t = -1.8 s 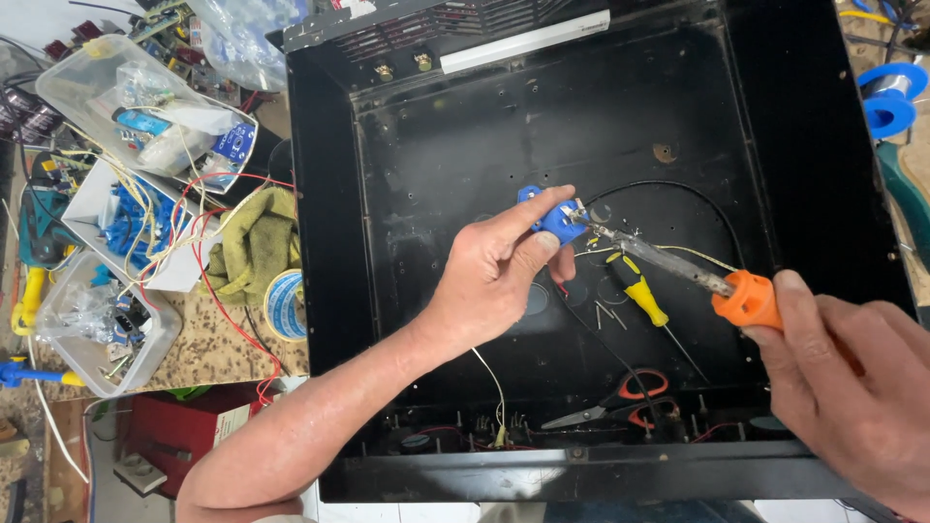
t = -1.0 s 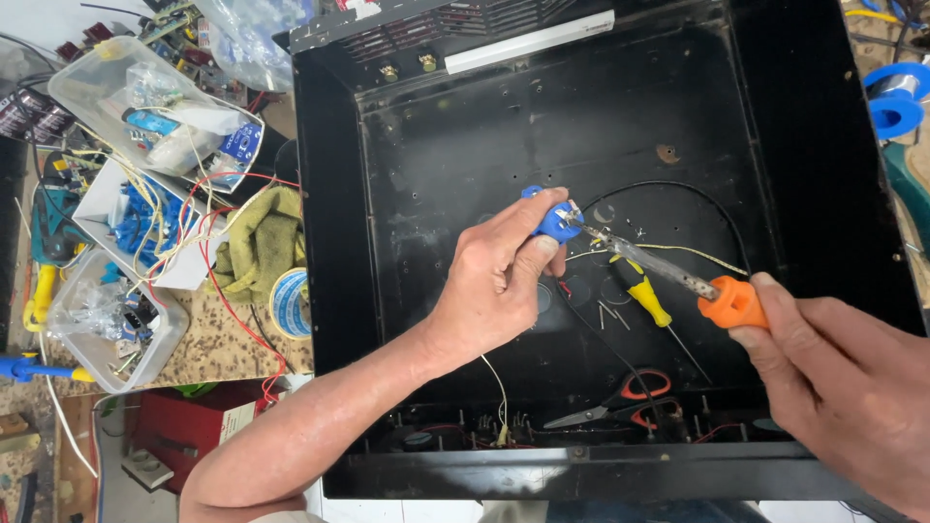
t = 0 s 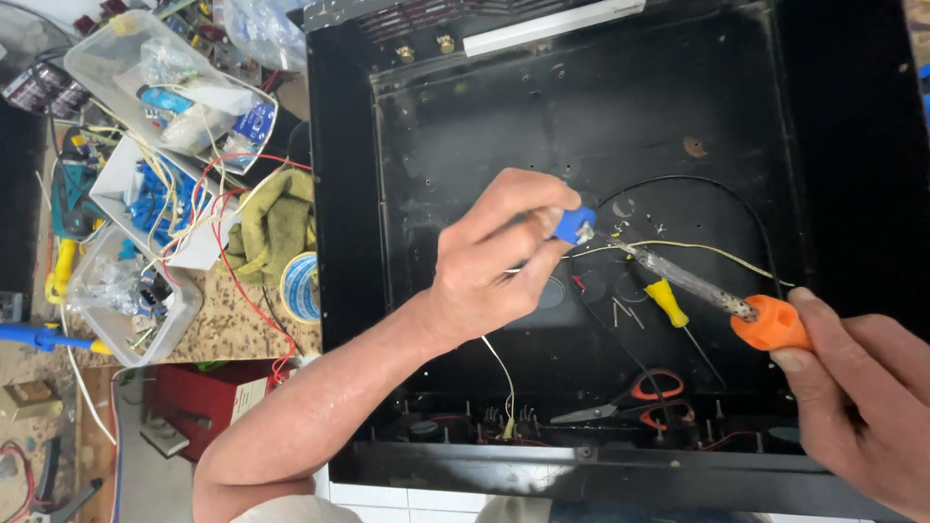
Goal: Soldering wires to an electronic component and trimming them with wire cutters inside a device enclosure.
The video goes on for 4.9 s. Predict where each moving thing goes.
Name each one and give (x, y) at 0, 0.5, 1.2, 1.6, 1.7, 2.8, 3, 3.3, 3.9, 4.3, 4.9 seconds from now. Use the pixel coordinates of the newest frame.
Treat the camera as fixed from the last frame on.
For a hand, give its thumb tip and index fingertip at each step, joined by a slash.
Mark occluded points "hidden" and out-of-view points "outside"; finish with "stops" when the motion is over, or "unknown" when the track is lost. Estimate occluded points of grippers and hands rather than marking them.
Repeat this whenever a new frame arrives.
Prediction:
orange-handled soldering iron: (757, 317) (753, 317) (736, 317) (741, 315) (737, 316) (747, 303) (741, 316) (741, 296) (745, 310) (795, 258) (747, 309)
left hand: (565, 222)/(541, 249) (555, 213)/(535, 257) (574, 209)/(553, 248) (571, 211)/(565, 241) (571, 216)/(563, 244) (554, 212)/(558, 208) (557, 211)/(558, 209) (546, 212)/(562, 208) (574, 237)/(574, 204) (575, 245)/(575, 206) (576, 246)/(578, 198)
right hand: (791, 360)/(797, 295) (787, 359)/(790, 295) (767, 362)/(768, 300) (760, 355)/(779, 292) (764, 361)/(772, 291) (773, 348)/(786, 277) (765, 362)/(777, 287) (768, 341)/(784, 269) (770, 359)/(784, 284) (812, 319)/(826, 265) (774, 360)/(783, 286)

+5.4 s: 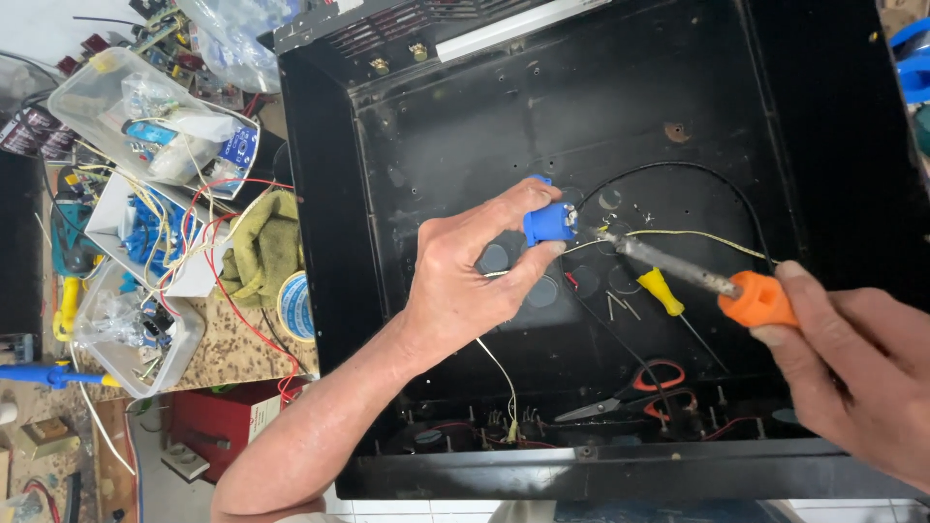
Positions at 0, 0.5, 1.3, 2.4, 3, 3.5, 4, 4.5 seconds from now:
orange-handled soldering iron: (743, 295) (738, 298) (739, 297) (735, 298) (737, 306) (781, 289) (757, 300) (737, 307)
left hand: (556, 240)/(550, 200) (558, 243)/(549, 203) (562, 250)/(551, 202) (555, 238)/(549, 192) (560, 247)/(558, 198) (557, 248)/(567, 207) (559, 248)/(566, 203) (561, 246)/(564, 197)
right hand: (769, 340)/(783, 266) (764, 342)/(773, 269) (766, 340)/(776, 264) (762, 336)/(773, 268) (760, 347)/(774, 275) (799, 330)/(807, 252) (785, 342)/(795, 265) (764, 350)/(777, 276)

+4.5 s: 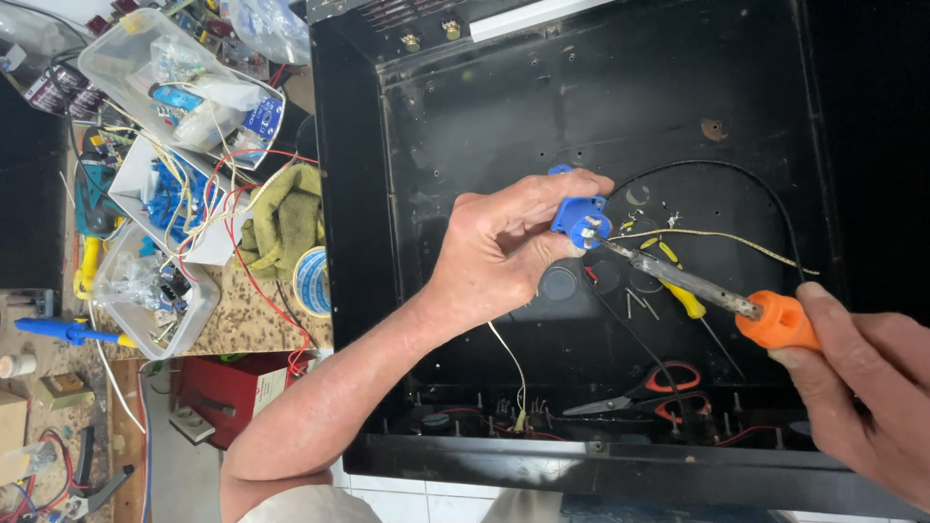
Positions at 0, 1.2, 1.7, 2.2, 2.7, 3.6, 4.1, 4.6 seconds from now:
orange-handled soldering iron: (763, 315) (753, 314) (761, 312) (772, 303) (768, 304) (773, 305) (788, 306) (774, 307)
left hand: (588, 241)/(597, 190) (581, 232)/(576, 186) (583, 235)/(580, 185) (596, 249)/(592, 193) stops
right hand: (787, 361)/(809, 287) (779, 365)/(791, 289) (785, 359)/(802, 284) (799, 356)/(819, 283) (781, 349)/(816, 297) (792, 352)/(818, 298) (815, 342)/(850, 297) (790, 350)/(827, 302)

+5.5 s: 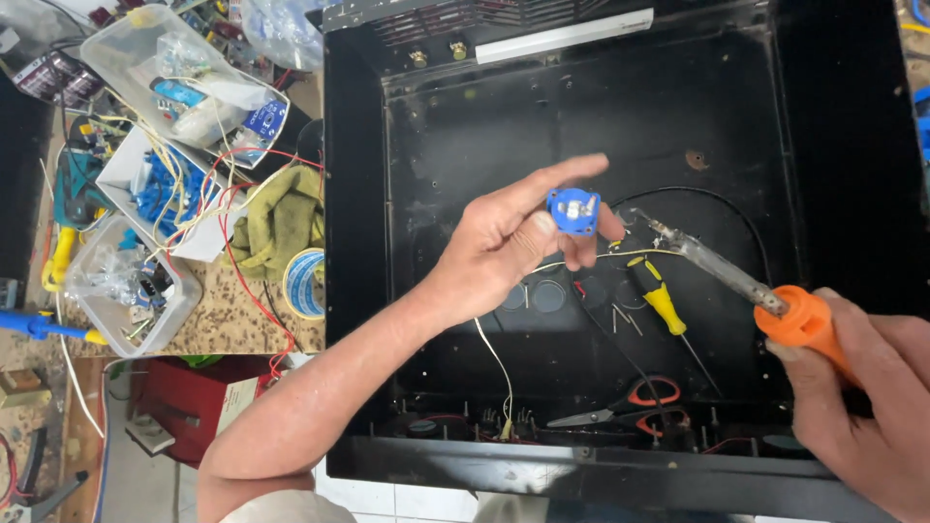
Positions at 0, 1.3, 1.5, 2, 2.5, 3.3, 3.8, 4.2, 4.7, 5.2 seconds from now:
blue speaker socket connector: (573, 212) (577, 209) (577, 210) (578, 210) (576, 214) (578, 226) stops
orange-handled soldering iron: (785, 311) (761, 311) (764, 312) (773, 311) (760, 314) (761, 321) (757, 321) (752, 321) (744, 322) (743, 321)
left hand: (548, 226)/(600, 168) (566, 224)/(589, 191) (561, 220)/(592, 197) (558, 215)/(591, 201) (562, 221)/(591, 208) (559, 238)/(587, 218) (554, 246)/(583, 231) (551, 249)/(587, 228) (556, 253)/(580, 219) (560, 245)/(576, 214)
right hand: (792, 347)/(826, 291) (769, 347)/(799, 287) (774, 348)/(800, 287) (782, 347)/(817, 288) (775, 357)/(796, 294) (775, 355)/(803, 298) (788, 357)/(800, 295) (782, 355)/(793, 294) (777, 359)/(780, 293) (772, 358)/(778, 292)

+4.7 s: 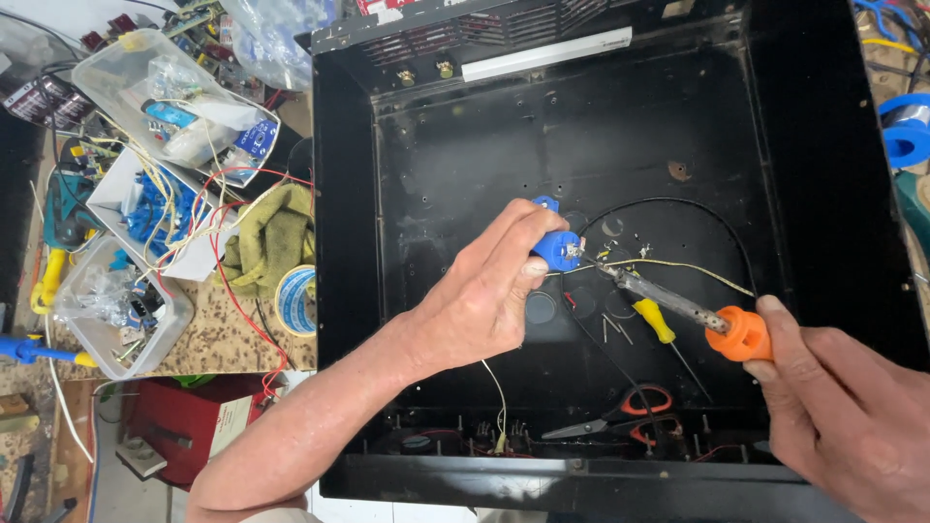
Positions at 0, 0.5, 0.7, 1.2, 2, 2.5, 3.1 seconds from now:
orange-handled soldering iron: (729, 330) (729, 328) (726, 329) (748, 313) (735, 324) (726, 330) (720, 335)
left hand: (540, 267)/(565, 234) (545, 260)/(560, 229) (542, 253)/(560, 230) (539, 246)/(556, 214) (537, 256)/(560, 210) (537, 253)/(566, 221) (538, 245)/(565, 220)
right hand: (763, 366)/(762, 300) (758, 364)/(760, 299) (756, 369)/(756, 303) (777, 359)/(783, 293) (767, 365)/(773, 298) (755, 367)/(764, 301) (746, 370)/(752, 305)

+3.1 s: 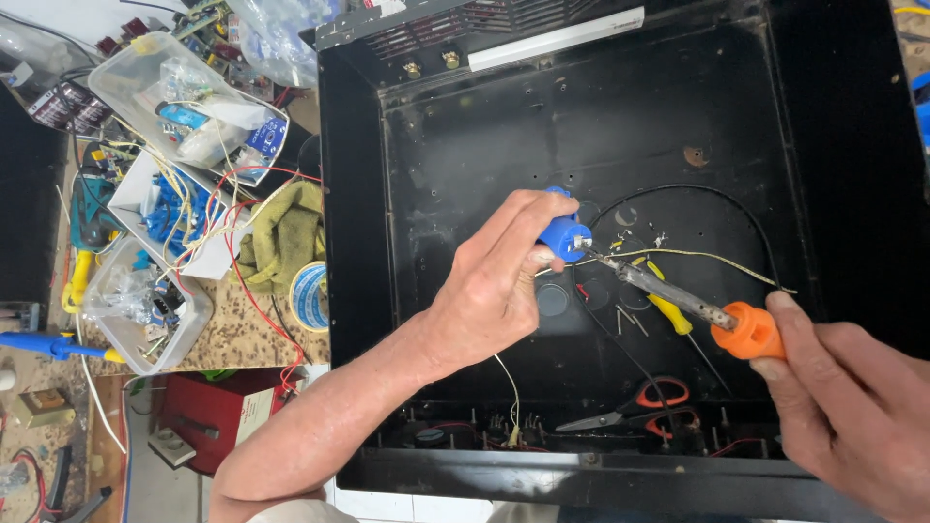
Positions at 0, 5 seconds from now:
blue speaker socket connector: (565, 237) (517, 180)
left hand: (544, 239)/(572, 213) (489, 192)/(512, 170)

